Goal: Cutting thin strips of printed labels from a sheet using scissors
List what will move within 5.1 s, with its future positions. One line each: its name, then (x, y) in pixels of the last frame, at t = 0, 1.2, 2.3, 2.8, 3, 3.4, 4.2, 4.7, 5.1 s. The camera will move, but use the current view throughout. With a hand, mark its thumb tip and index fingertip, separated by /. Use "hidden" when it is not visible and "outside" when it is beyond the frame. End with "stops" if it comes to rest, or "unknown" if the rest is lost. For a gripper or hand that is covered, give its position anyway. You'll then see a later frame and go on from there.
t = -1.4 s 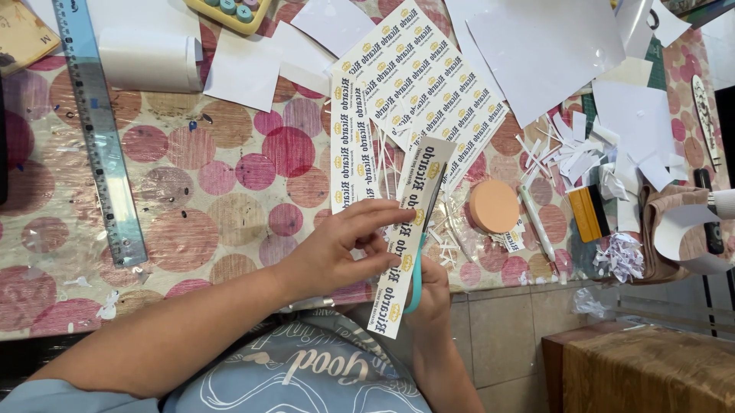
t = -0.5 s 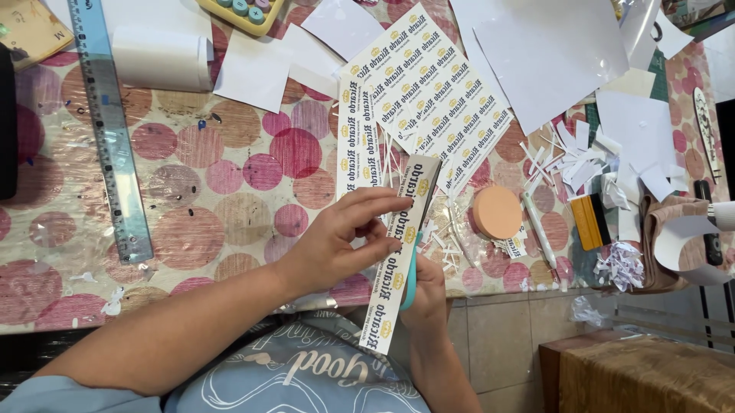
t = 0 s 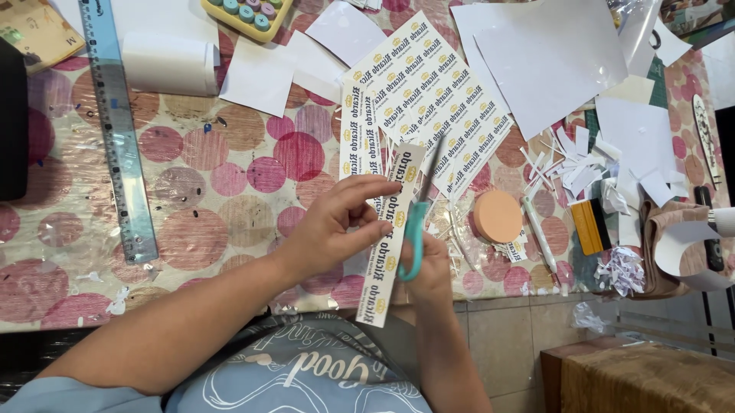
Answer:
turquoise-handled scissors: (421, 204) (480, 233) (400, 248) (489, 248) (508, 252) (537, 281) (461, 304) (460, 298) (461, 295)
strip of printed Ricardo labels: (389, 234) (351, 215) (347, 205) (350, 211) (384, 218) (428, 250) (481, 264) stops
left hand: (387, 229)/(396, 187) (396, 232)/(394, 233) (378, 215)/(388, 214) (399, 253)/(405, 244) (399, 270)/(387, 281) (442, 267)/(444, 245) (485, 263)/(473, 261) (488, 268)/(474, 267) (485, 262)/(462, 258)
right hand: (390, 240)/(383, 246) (411, 232)/(436, 219) (378, 283)/(374, 297) (414, 257)/(433, 235) (430, 255)/(461, 234) (466, 281)/(493, 258) (446, 329)/(431, 339) (445, 321)/(430, 334) (445, 314)/(436, 330)

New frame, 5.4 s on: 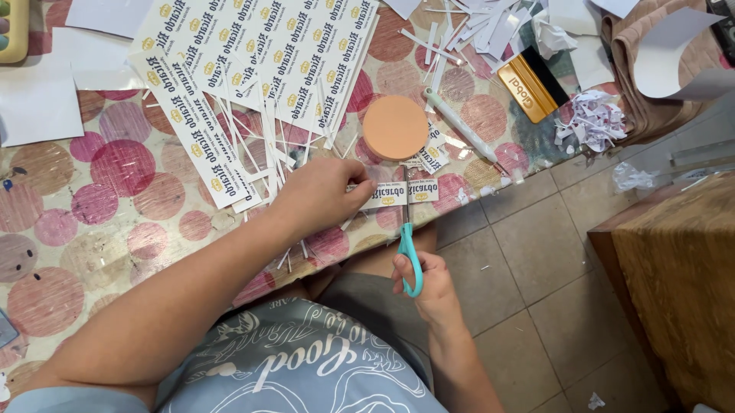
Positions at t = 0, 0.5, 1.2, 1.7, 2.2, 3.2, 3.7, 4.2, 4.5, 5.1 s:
turquoise-handled scissors: (408, 226) (410, 229) (387, 228) (376, 236) (403, 229) (391, 236) (409, 223) (401, 230) (402, 227) (375, 225)
strip of printed Ricardo labels: (385, 193) (386, 192) (344, 200) (318, 197) (362, 211) (367, 211) (370, 199) (358, 191) (355, 200) (311, 205)
left hand: (371, 185)/(361, 191) (371, 187)/(363, 194) (332, 192)/(327, 204) (302, 194)/(302, 205) (346, 209)/(347, 215) (359, 204)/(350, 213) (359, 201)/(355, 210) (345, 193)/(349, 201) (342, 203)/(345, 213) (296, 211)/(302, 221)
right hand: (395, 252)/(395, 273) (400, 257)/(391, 276) (378, 260)/(379, 277) (369, 265)/(362, 284) (395, 257)/(383, 274) (380, 268)/(377, 287) (398, 251)/(398, 266) (390, 259)/(386, 277) (392, 254)/(387, 275) (366, 257)/(369, 277)

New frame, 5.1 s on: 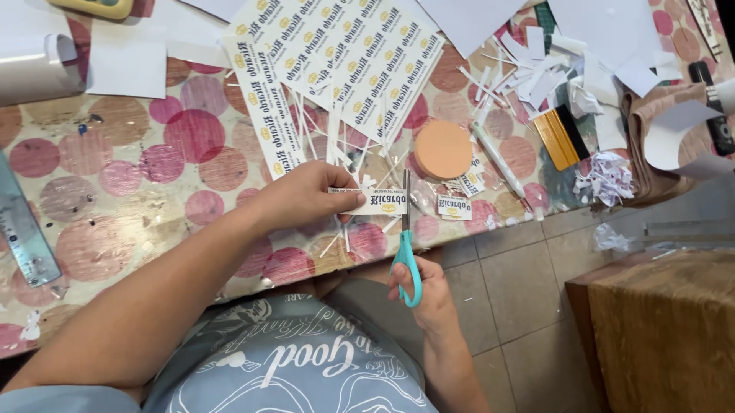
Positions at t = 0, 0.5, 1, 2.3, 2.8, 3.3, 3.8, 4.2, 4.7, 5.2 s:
turquoise-handled scissors: (407, 233) (396, 246) (409, 245) (437, 236) (424, 234) (399, 232) (471, 218) (505, 222) (487, 199) (519, 187)
strip of printed Ricardo labels: (370, 202) (374, 192) (410, 209) (431, 200) (416, 200) (383, 199) (396, 227) (433, 225) (450, 214) hidden
small stack of cut Ricardo labels: (455, 208) (455, 208) (455, 208) (455, 208) (455, 208) (455, 208) (455, 208) (455, 208) (452, 206) (469, 201)
left hand: (357, 204)/(356, 214) (360, 197)/(363, 206) (402, 210)/(401, 217) (415, 201)/(408, 214) (402, 201)/(398, 215) (367, 204)/(364, 219) (372, 222)/(374, 237) (387, 215)/(387, 226) (429, 236)/(441, 222) (433, 224)/(439, 213)
right hand: (395, 261)/(392, 281) (384, 277)/(379, 291) (397, 273)/(390, 290) (421, 258)/(413, 277) (413, 260)/(403, 280) (385, 259)/(385, 279) (410, 231)/(422, 220) (445, 234)/(465, 222) (459, 213)/(486, 205) (472, 205)/(499, 194)

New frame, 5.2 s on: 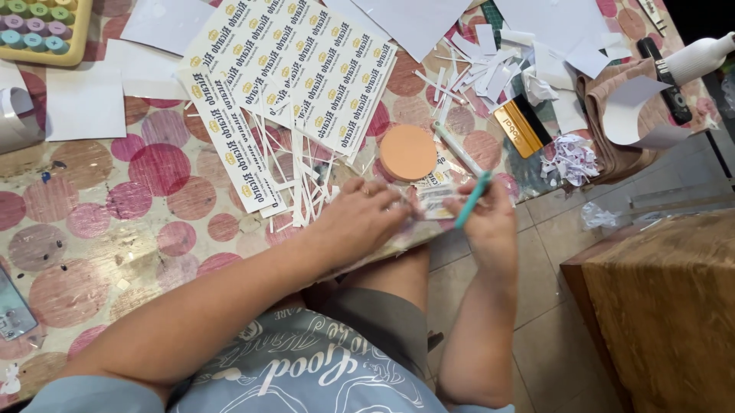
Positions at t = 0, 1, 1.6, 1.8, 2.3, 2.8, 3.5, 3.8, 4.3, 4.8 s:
turquoise-handled scissors: (482, 180) (499, 172) (474, 243) (469, 243) (434, 218) (383, 124) (347, 177) (301, 222) (300, 218) (303, 216)
strip of printed Ricardo labels: (229, 138) (229, 138) (235, 137) (233, 134) (206, 120) (273, 161) (225, 211) (185, 202) stops
left hand: (404, 226)/(410, 215) (382, 203)/(393, 167) (220, 116)/(210, 59) (202, 90)/(205, 80) (187, 109)/(157, 38) (277, 247)/(280, 237) (267, 208)/(272, 201) (233, 181)/(251, 185) (240, 187)/(260, 187) (244, 188)/(266, 196)
right hand: (440, 203)/(465, 190) (461, 185)/(493, 173) (438, 253)/(457, 243) (433, 252)/(450, 242) (386, 237)/(404, 210) (307, 144)/(342, 123) (275, 202)/(310, 172) (297, 271)/(294, 274) (295, 263)/(296, 273) (297, 259)/(300, 273)

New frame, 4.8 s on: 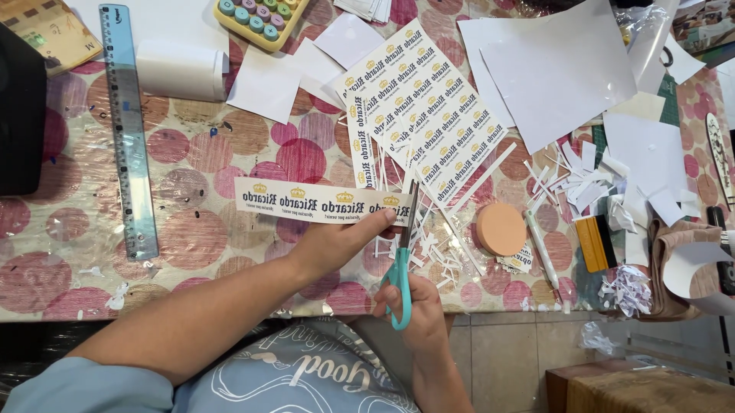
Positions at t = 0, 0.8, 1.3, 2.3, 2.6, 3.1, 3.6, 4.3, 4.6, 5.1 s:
turquoise-handled scissors: (403, 250) (487, 236) (431, 247) (409, 271) (409, 270) (415, 266) (417, 267) (423, 261) (408, 269) (412, 268)
strip of printed Ricardo labels: (324, 202) (368, 198) (398, 190) (409, 186) (410, 184) (417, 193) (422, 200) (424, 198) (400, 200) (408, 212)
left hand: (390, 216)/(396, 226) (406, 259)/(409, 232) (395, 219)/(405, 190) (399, 230)/(407, 185) (399, 230)/(407, 184) (404, 243)/(413, 197) (406, 256)/(414, 205) (410, 262)/(420, 217) (391, 215)/(400, 176) (396, 232)/(405, 184)
right hand: (388, 288)/(377, 298) (415, 245)/(443, 225) (414, 284)/(399, 274) (398, 313)/(383, 319) (394, 311)/(384, 320) (393, 303)/(388, 315) (394, 296)/(389, 306) (396, 293)/(392, 306) (382, 309)/(380, 312) (389, 309)/(383, 313)

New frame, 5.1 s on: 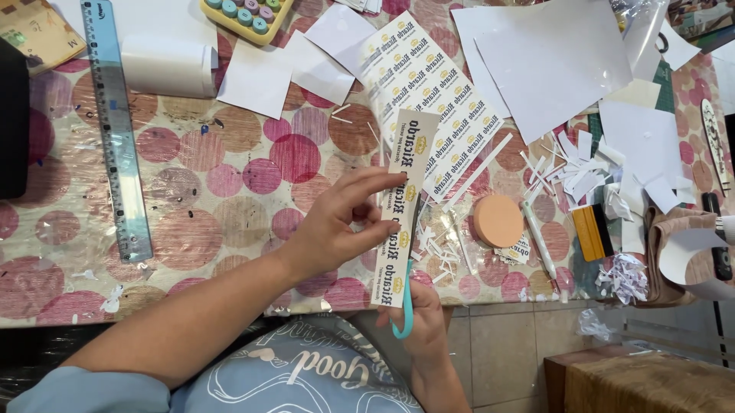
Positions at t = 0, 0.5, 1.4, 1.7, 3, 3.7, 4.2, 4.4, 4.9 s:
turquoise-handled scissors: (410, 262) (414, 255) (419, 247) (420, 246) (498, 199) (402, 248) (405, 246) (405, 244) (437, 242)
strip of printed Ricardo labels: (404, 206) (407, 214) (409, 229) (408, 230) (353, 219) (307, 210) (308, 210) (308, 209) (317, 203)
left hand: (393, 227)/(401, 178) (395, 231)/(405, 185) (400, 242)/(407, 193) (401, 243)/(407, 194) (402, 250)/(403, 199) (379, 195)/(368, 213) (382, 203)/(384, 213) (381, 200)/(382, 217) (389, 215)/(386, 216)
right hand: (387, 303)/(382, 307) (392, 292)/(389, 299) (393, 273)/(388, 266) (391, 259)/(383, 254) (428, 196)/(456, 184) (387, 286)/(381, 294) (389, 283)/(381, 294) (387, 281)/(382, 294) (420, 276)/(398, 280)

